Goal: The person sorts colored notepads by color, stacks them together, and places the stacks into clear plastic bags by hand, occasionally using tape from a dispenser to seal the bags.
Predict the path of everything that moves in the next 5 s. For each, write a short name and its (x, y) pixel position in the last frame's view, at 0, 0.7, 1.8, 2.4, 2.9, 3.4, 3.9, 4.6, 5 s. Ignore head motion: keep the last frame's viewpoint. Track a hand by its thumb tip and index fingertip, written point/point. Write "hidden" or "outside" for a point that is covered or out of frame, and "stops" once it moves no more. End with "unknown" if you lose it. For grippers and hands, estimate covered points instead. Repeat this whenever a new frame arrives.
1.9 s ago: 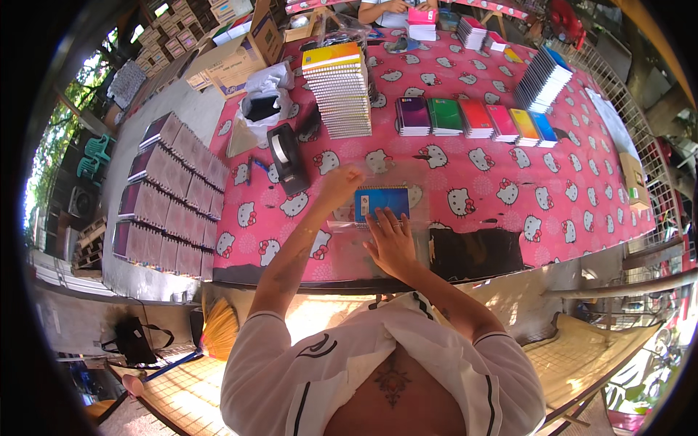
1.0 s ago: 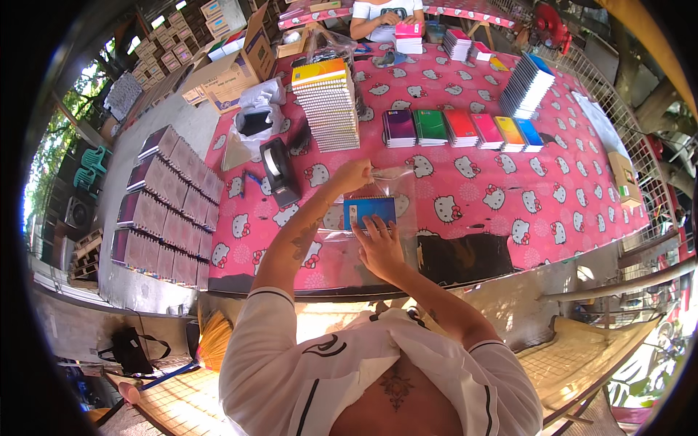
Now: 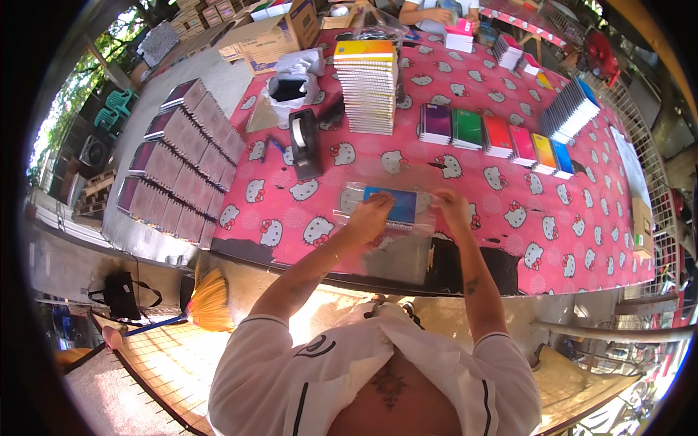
bundle of spiral notepads with blue and purple covers: (390, 207) (385, 208) (386, 209) (387, 209) (387, 208) (378, 215) (389, 215) stops
clear plastic wrapper: (388, 207) (381, 206) (387, 208) (386, 209) (387, 206) (374, 211) (388, 210) stops
left hand: (384, 211)/(392, 199) (297, 163)/(294, 163) (383, 210)/(364, 212) (361, 207)/(358, 193) (300, 166)/(300, 165) (360, 197)/(363, 186) (382, 190)/(387, 180) (383, 217)/(383, 197) (383, 196)/(381, 190)
right hand: (439, 199)/(440, 187) (395, 229)/(397, 209) (388, 233)/(393, 208) (415, 179)/(405, 173) (381, 213)/(378, 196) (369, 217)/(367, 194) (396, 226)/(391, 202) (393, 215)/(389, 195) (392, 204)/(391, 185)

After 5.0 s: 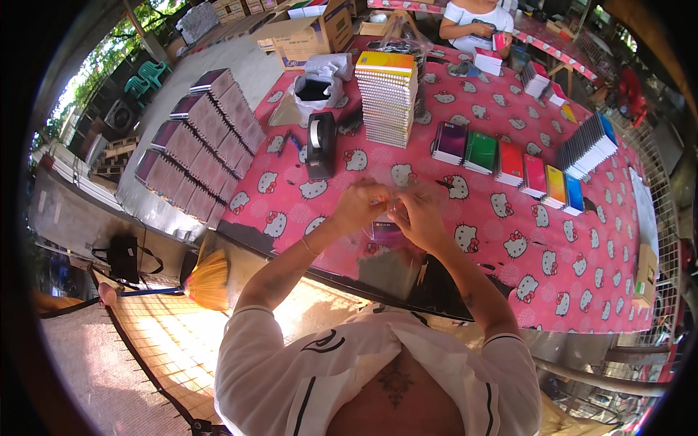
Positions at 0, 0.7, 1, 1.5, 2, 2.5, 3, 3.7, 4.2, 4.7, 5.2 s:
bundle of spiral notepads with blue and purple covers: (387, 226) (390, 218) (386, 216) (388, 219) (400, 213) (399, 224) stops
clear plastic wrapper: (387, 221) (390, 216) (385, 214) (388, 217) (400, 213) (400, 218) (393, 216) (397, 218) stops
left hand: (387, 205)/(386, 199) (318, 156)/(314, 157) (307, 169)/(309, 170) (386, 197)/(379, 197) (397, 227)/(388, 196) (361, 188)/(362, 178) (313, 166)/(315, 167) (374, 207)/(381, 203) (410, 207)/(408, 168) (388, 228)/(394, 203) (396, 212)/(395, 199)
right hand: (394, 215)/(396, 195) (396, 207)/(405, 192) (396, 207)/(404, 193) (390, 206)/(401, 190) (399, 240)/(377, 237) (413, 207)/(419, 190) (371, 231)/(379, 215) (409, 228)/(425, 204) (394, 245)/(396, 217) (403, 228)/(402, 207) (406, 217)/(414, 197)

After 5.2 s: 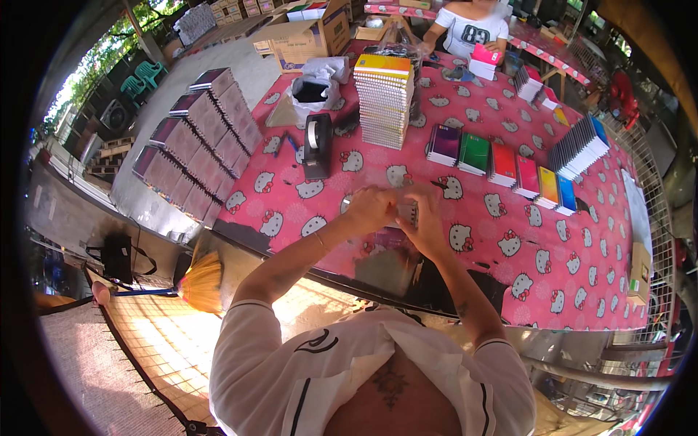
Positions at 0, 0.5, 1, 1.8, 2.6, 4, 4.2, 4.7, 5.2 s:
bundle of spiral notepads with blue and purple covers: (394, 223) (397, 221) (396, 222) (355, 218) (240, 193) stops
clear plastic wrapper: (394, 220) (397, 219) (396, 220) (355, 218) (240, 193) stops
yellow spiral notepad: hidden hidden hidden hidden (551, 183) (563, 206) (564, 214) (548, 255) (555, 263)
yellow spiral notepad: hidden hidden hidden hidden hidden (593, 204) (583, 225) (570, 188) (569, 186)
left hand: (394, 211)/(392, 198) (312, 158)/(312, 158) (360, 187)/(359, 183) (348, 233)/(335, 207) (355, 173)/(359, 161) (556, 196)/(557, 180) (543, 229)/(552, 215) (518, 244)/(522, 231) (529, 255)/(515, 251)
right hand: (404, 216)/(411, 196) (404, 215)/(410, 204) (405, 217)/(411, 205) (441, 204)/(440, 199) (506, 224)/(514, 215) (566, 232)/(548, 220) (569, 232)/(553, 219) (548, 192)/(555, 183) (496, 181)/(496, 166)

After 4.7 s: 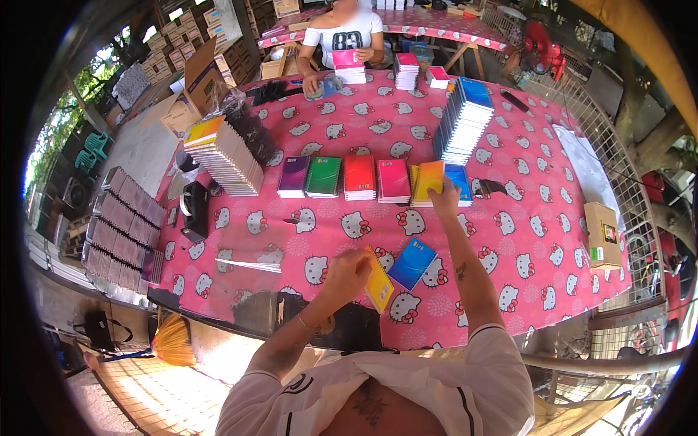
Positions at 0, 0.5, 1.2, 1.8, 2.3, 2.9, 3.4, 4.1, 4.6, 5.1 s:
yellow spiral notepad: (377, 283) (363, 301) (387, 279) stops
pink spiral notepad: (393, 178) (393, 178) (388, 179) (403, 245) (395, 266) (395, 266) (395, 266) hidden hidden hidden
red spiral notepad: (359, 174) (359, 174) (355, 174) (372, 189) (405, 198) (451, 246) (429, 251) (401, 266) (419, 263) (419, 263)
green spiral notepad: (323, 175) (323, 175) (323, 175) (323, 175) (323, 175) (323, 175) (323, 175) (384, 250) (394, 269) (394, 269)
left hand: (368, 268)/(372, 252) (381, 279)/(367, 276) (358, 202)/(359, 186) (356, 185)/(358, 178) (388, 200)/(390, 192) (352, 199)/(357, 191) (400, 250)/(399, 233) (376, 217)/(369, 222) (397, 236)/(392, 221) (355, 199)/(360, 185)
right hand: (426, 190)/(436, 175) (361, 197)/(357, 181) (398, 201)/(397, 184) (409, 249)/(409, 237) (439, 216)/(415, 211) (469, 240)/(463, 229) (443, 245)/(442, 234) (409, 266)/(429, 253) (434, 247)/(444, 234) (383, 205)/(383, 185)

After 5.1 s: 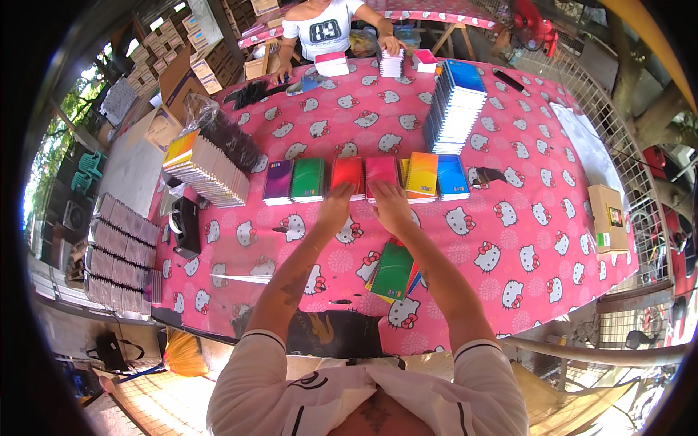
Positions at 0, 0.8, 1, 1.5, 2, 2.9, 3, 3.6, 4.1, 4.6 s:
blue spiral notepad: (414, 279) (414, 279) (414, 279) hidden hidden hidden hidden (414, 254) (340, 357) (315, 342)
yellow spiral notepad: (422, 173) (422, 173) (423, 176) (411, 269) (412, 274) (401, 298) hidden hidden hidden hidden
pink spiral notepad: (382, 172) (383, 184) (364, 188) (376, 226) (386, 268) (384, 269) (384, 269) hidden hidden hidden
green spiral notepad: (308, 178) (308, 178) (308, 178) (308, 178) (308, 178) (434, 260) (408, 274) (404, 268) hidden hidden
purple spiral notepad: (278, 180) (278, 180) (278, 180) (278, 180) (278, 180) (267, 185) (282, 180) (378, 270) (356, 328) hidden
left hand: (346, 199)/(351, 184) (355, 190)/(359, 177) (340, 196)/(344, 184) (363, 237)/(365, 217) (385, 279)/(393, 255) (280, 207)/(279, 188) (290, 203)/(294, 189) (383, 248)/(376, 248) (336, 339)/(334, 324) (336, 329)/(323, 284)
right hand: (377, 203)/(375, 182) (400, 193)/(397, 173) (424, 201)/(414, 185) (429, 244)/(425, 244) (430, 259)/(422, 249) (431, 256)/(438, 241) (413, 269)/(440, 255) (410, 256)/(414, 252) (364, 305)/(361, 296) (325, 335)/(359, 293)

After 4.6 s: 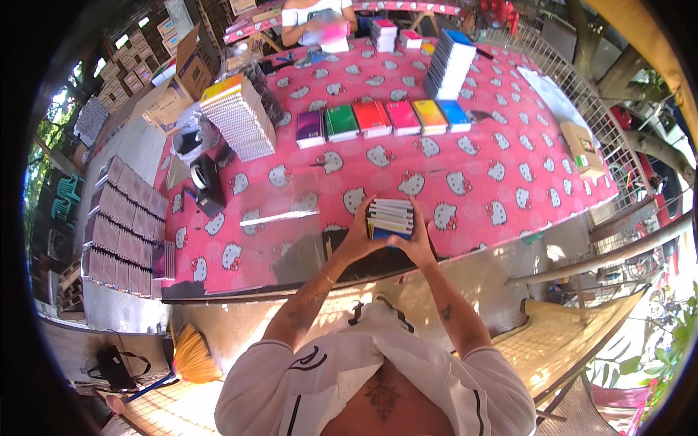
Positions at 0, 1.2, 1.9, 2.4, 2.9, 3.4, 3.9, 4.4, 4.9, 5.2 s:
blue spiral notepad: (390, 231) (394, 235) (323, 233) (289, 216) (279, 217) stops
clear plastic wrapper: hidden hidden (290, 231) (290, 231) (290, 231) (285, 236) (284, 236) (284, 222) (283, 223) (286, 210)
left hand: (393, 237)/(375, 195) (383, 219)/(375, 200) (315, 227)/(295, 219) (277, 203)/(269, 225) (254, 209)/(264, 222) (262, 268)/(263, 263) (258, 259)/(258, 251) (253, 220)/(258, 222) (251, 222)/(256, 226) (271, 190)/(270, 190)
right hand: (387, 238)/(409, 196) (387, 245)/(397, 212) (337, 237)/(341, 194) (322, 227)/(322, 196) (309, 211)/(310, 215) (311, 265)/(310, 262) (309, 257)/(309, 250) (317, 209)/(316, 211) (308, 218)/(312, 211) (272, 251)/(269, 230)

